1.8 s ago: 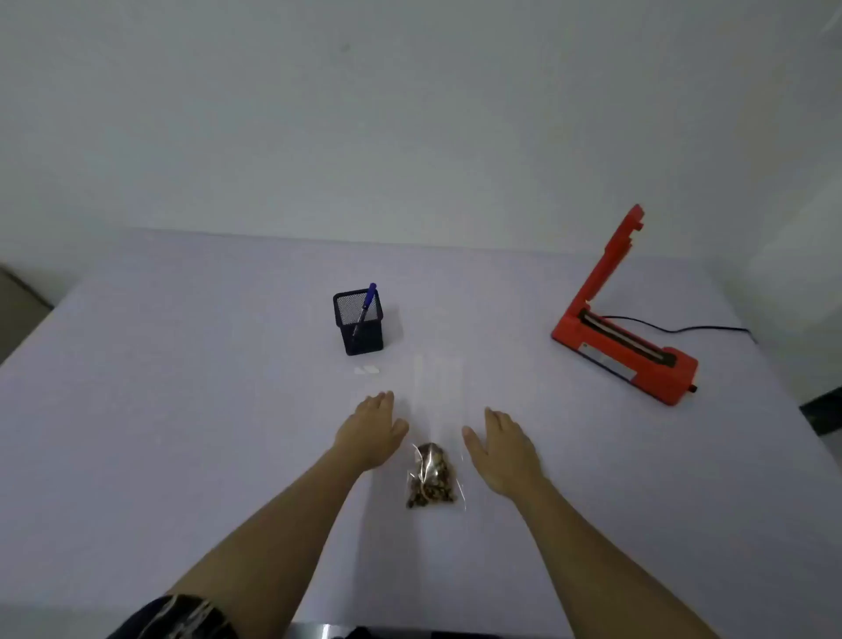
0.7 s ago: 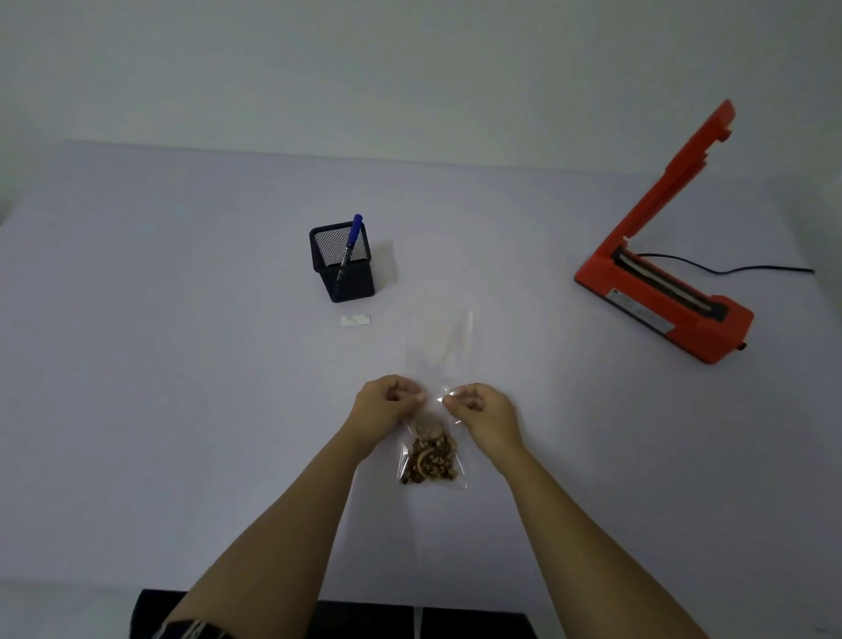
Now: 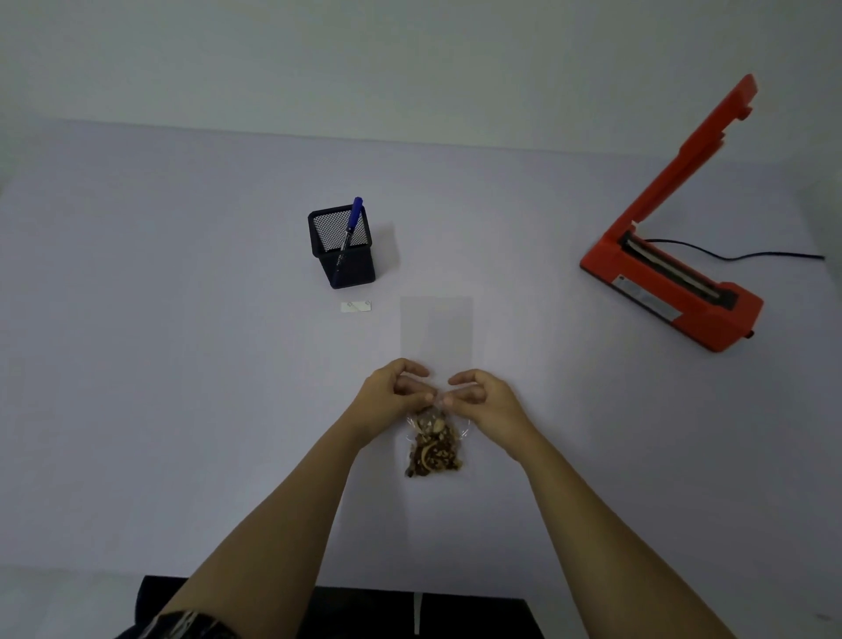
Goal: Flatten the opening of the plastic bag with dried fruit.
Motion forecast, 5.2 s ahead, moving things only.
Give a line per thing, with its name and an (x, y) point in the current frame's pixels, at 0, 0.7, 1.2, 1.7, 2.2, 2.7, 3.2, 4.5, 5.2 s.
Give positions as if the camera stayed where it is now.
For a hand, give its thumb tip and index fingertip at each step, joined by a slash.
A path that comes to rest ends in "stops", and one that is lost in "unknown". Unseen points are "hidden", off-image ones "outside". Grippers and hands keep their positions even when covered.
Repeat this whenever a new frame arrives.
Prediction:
left hand: (432, 397)/(426, 381) (424, 394)/(416, 370) (417, 398)/(421, 387) (421, 404)/(418, 401) (426, 394)/(424, 355) (429, 398)/(428, 325) (425, 400)/(427, 392) (426, 398)/(430, 333) (427, 396)/(434, 340)
right hand: (442, 399)/(448, 385) (452, 400)/(461, 385) (453, 403)/(449, 386) (455, 403)/(454, 385) (456, 392)/(452, 377) (453, 393)/(461, 335) (459, 395)/(445, 386) (451, 396)/(458, 333) (453, 395)/(446, 345)

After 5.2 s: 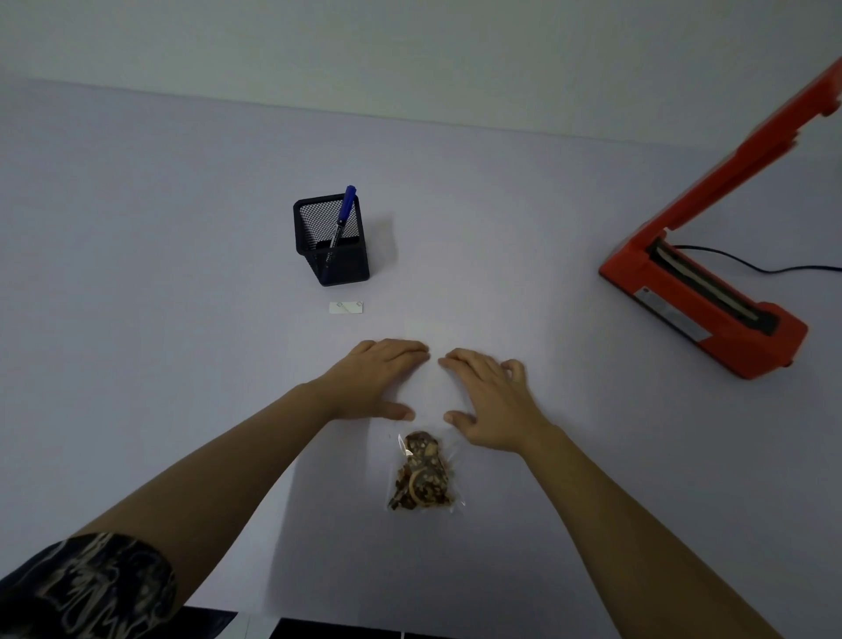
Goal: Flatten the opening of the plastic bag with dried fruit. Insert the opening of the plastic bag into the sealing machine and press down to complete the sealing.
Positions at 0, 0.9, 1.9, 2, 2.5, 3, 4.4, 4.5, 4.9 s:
clear plastic bag of dried fruit: (428, 431) (427, 431) (429, 430) (442, 441) (442, 441) (442, 441) (442, 441) (442, 441) (443, 434)
red heat sealing machine: (703, 306) (703, 306) (703, 306) (703, 306) (703, 306) (709, 302) (692, 375) stops
left hand: (418, 410)/(430, 347) (421, 411)/(427, 325) (430, 347)/(429, 321) (438, 334)/(440, 304) (592, 267)/(590, 240) (631, 298)/(627, 249) (431, 376)/(407, 351) (437, 389)/(418, 364) (438, 402)/(439, 410)
right hand: (447, 411)/(442, 353) (445, 410)/(460, 333) (461, 363)/(477, 325) (486, 353)/(505, 315) (700, 360)/(750, 351) (723, 375)/(801, 350) (520, 406)/(521, 396) (499, 399)/(499, 393) (484, 393)/(478, 404)

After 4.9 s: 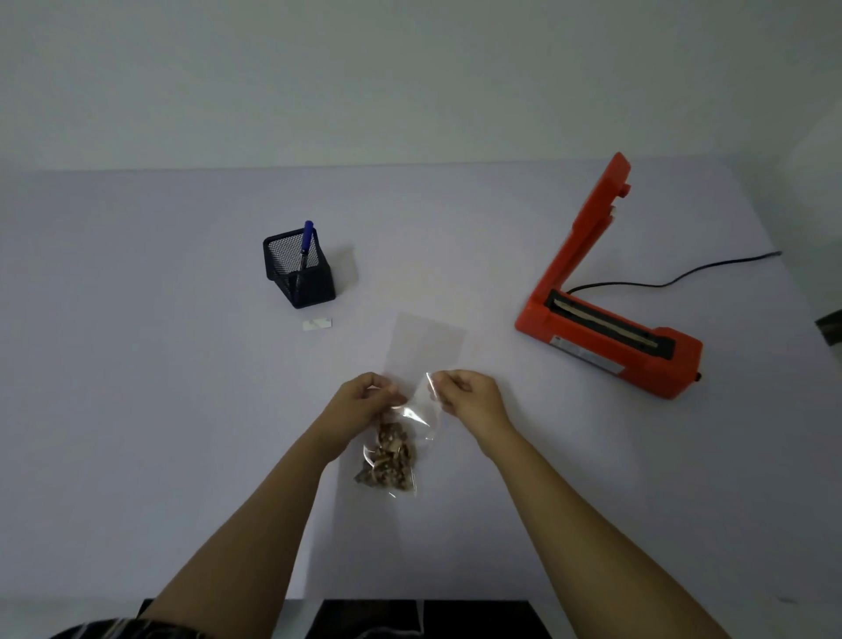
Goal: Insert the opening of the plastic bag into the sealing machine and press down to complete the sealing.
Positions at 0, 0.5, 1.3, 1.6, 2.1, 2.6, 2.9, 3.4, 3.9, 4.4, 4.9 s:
clear plastic bag of dried fruit: (405, 418) (509, 423) (582, 406) (585, 402) (583, 401) (582, 402) (579, 400) (578, 403) (573, 402) stops
red heat sealing machine: (608, 339) (608, 339) (614, 334) (618, 334) (618, 332) (618, 332) (616, 333) (590, 333) (578, 332) stops
left hand: (397, 389)/(398, 396) (503, 392)/(508, 401) (572, 368)/(577, 388) (574, 362)/(579, 381) (572, 360)/(577, 378) (569, 361)/(576, 379) (567, 361)/(573, 377) stops
right hand: (435, 376)/(430, 386) (553, 387)/(542, 389) (662, 367)/(694, 343) (665, 381)/(686, 347) (729, 295)/(729, 271) (644, 178)/(619, 134) (668, 191)/(650, 195) (707, 289)/(690, 273) (683, 320)/(686, 302) (690, 322)/(693, 300) (693, 323)/(693, 299)

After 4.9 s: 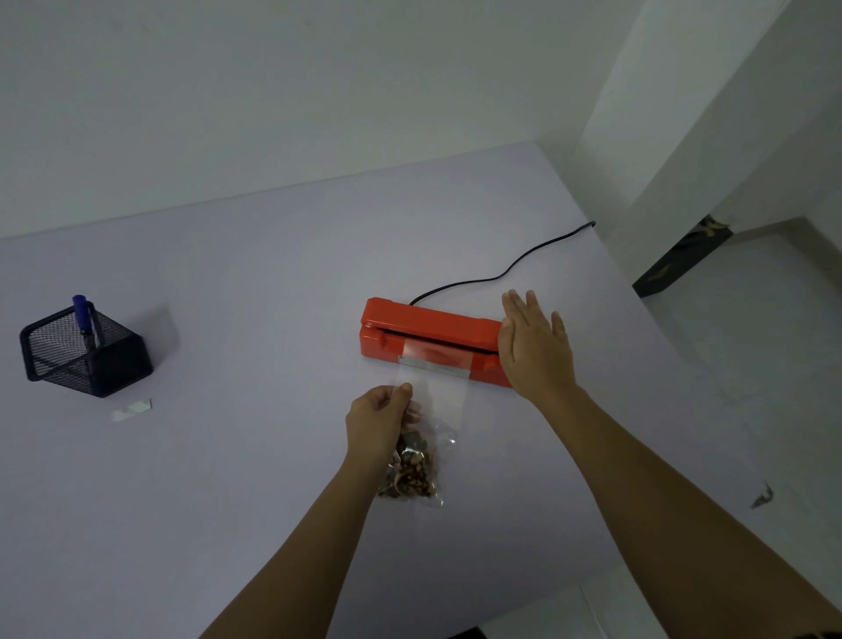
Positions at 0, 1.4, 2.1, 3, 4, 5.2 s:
clear plastic bag of dried fruit: (422, 424) (423, 423) (423, 424) (420, 420) (451, 400) (424, 392)
left hand: (405, 386)/(414, 402) (407, 386)/(415, 401) (405, 386)/(416, 402) (418, 360)/(413, 373) (434, 340)/(437, 356) (393, 342)/(399, 348)
right hand: (511, 320)/(511, 294) (499, 288)/(502, 252) (433, 251)/(440, 205) (507, 372)/(520, 307) (487, 369)/(522, 305) (487, 370)/(527, 304)

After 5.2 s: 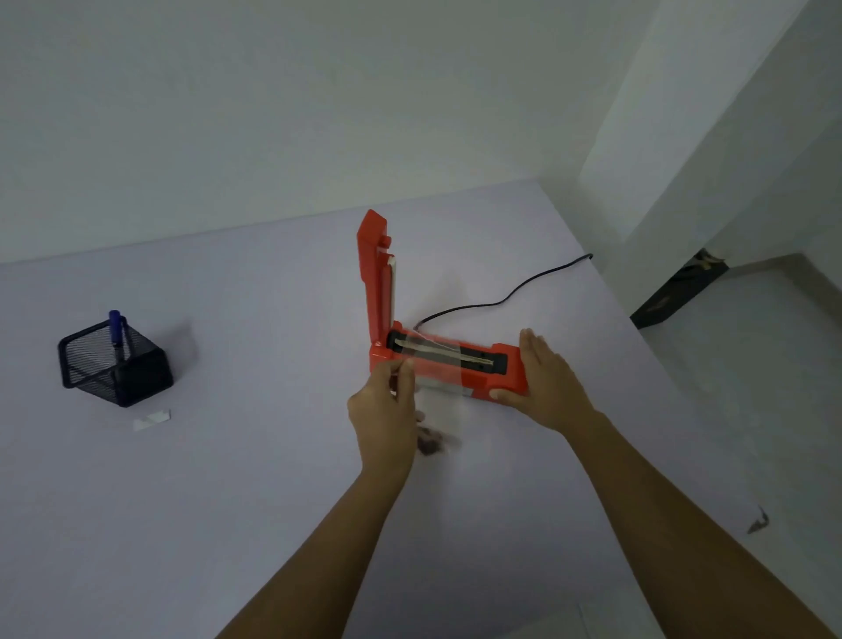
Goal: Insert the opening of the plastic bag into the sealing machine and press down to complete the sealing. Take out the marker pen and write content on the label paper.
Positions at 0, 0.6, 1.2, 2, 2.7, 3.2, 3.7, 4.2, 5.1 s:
clear plastic bag of dried fruit: (432, 408) (298, 494) (269, 531) (259, 518) stops
blue marker pen: (118, 347) (118, 347) (118, 347) (118, 347) (114, 341) (92, 294) (112, 292) (180, 314) (183, 369)
small blue pen cap: hidden hidden hidden hidden hidden (59, 335) (72, 345) (86, 389) (28, 530)
left hand: (404, 362)/(409, 367) (253, 443)/(261, 446) (224, 463)/(236, 479) (123, 439)/(111, 428) (70, 375)/(84, 387) (55, 339)/(57, 325) (47, 350)/(59, 360) (53, 400)/(89, 427) (21, 531)/(8, 527)
right hand: (490, 392)/(528, 331) (320, 433)/(317, 436) (278, 441)/(276, 442) (252, 374)/(256, 368) (90, 318)/(103, 315) (103, 232)/(91, 243) (91, 285)/(90, 322) (165, 310)/(156, 339) (132, 378)/(128, 392)

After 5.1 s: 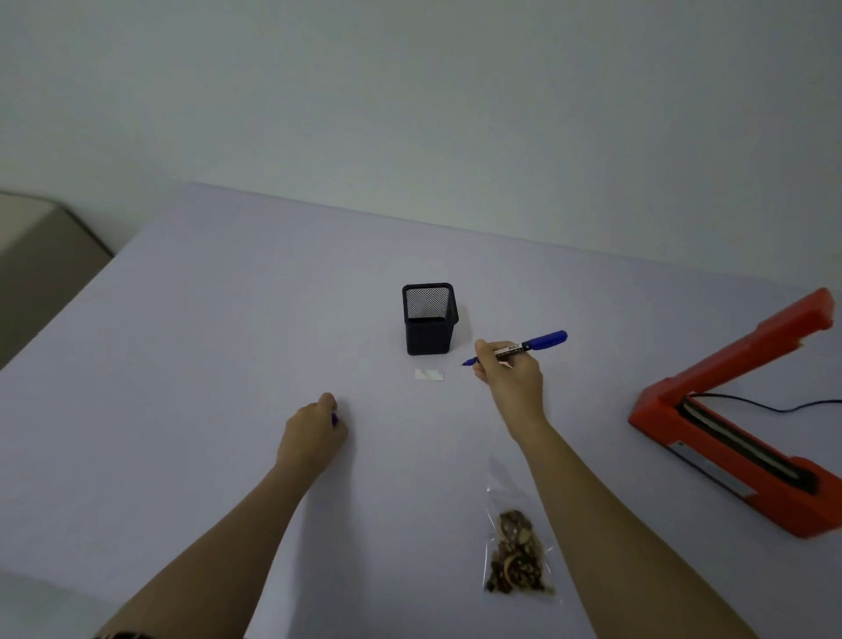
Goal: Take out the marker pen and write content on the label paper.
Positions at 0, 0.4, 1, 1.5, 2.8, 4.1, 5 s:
blue marker pen: (516, 349) (496, 363) (462, 373) (469, 379) (463, 384) (447, 404) (443, 405)
left hand: (340, 418)/(330, 410) (398, 384)/(397, 371) (415, 382)/(417, 372) (420, 377)/(420, 367) (417, 381)/(417, 384) stops
right hand: (483, 340)/(480, 351) (460, 341)/(468, 360) (436, 350)/(444, 362) (445, 357)/(454, 368) (435, 364)/(444, 377) (429, 373)/(432, 389) (425, 373)/(429, 391)

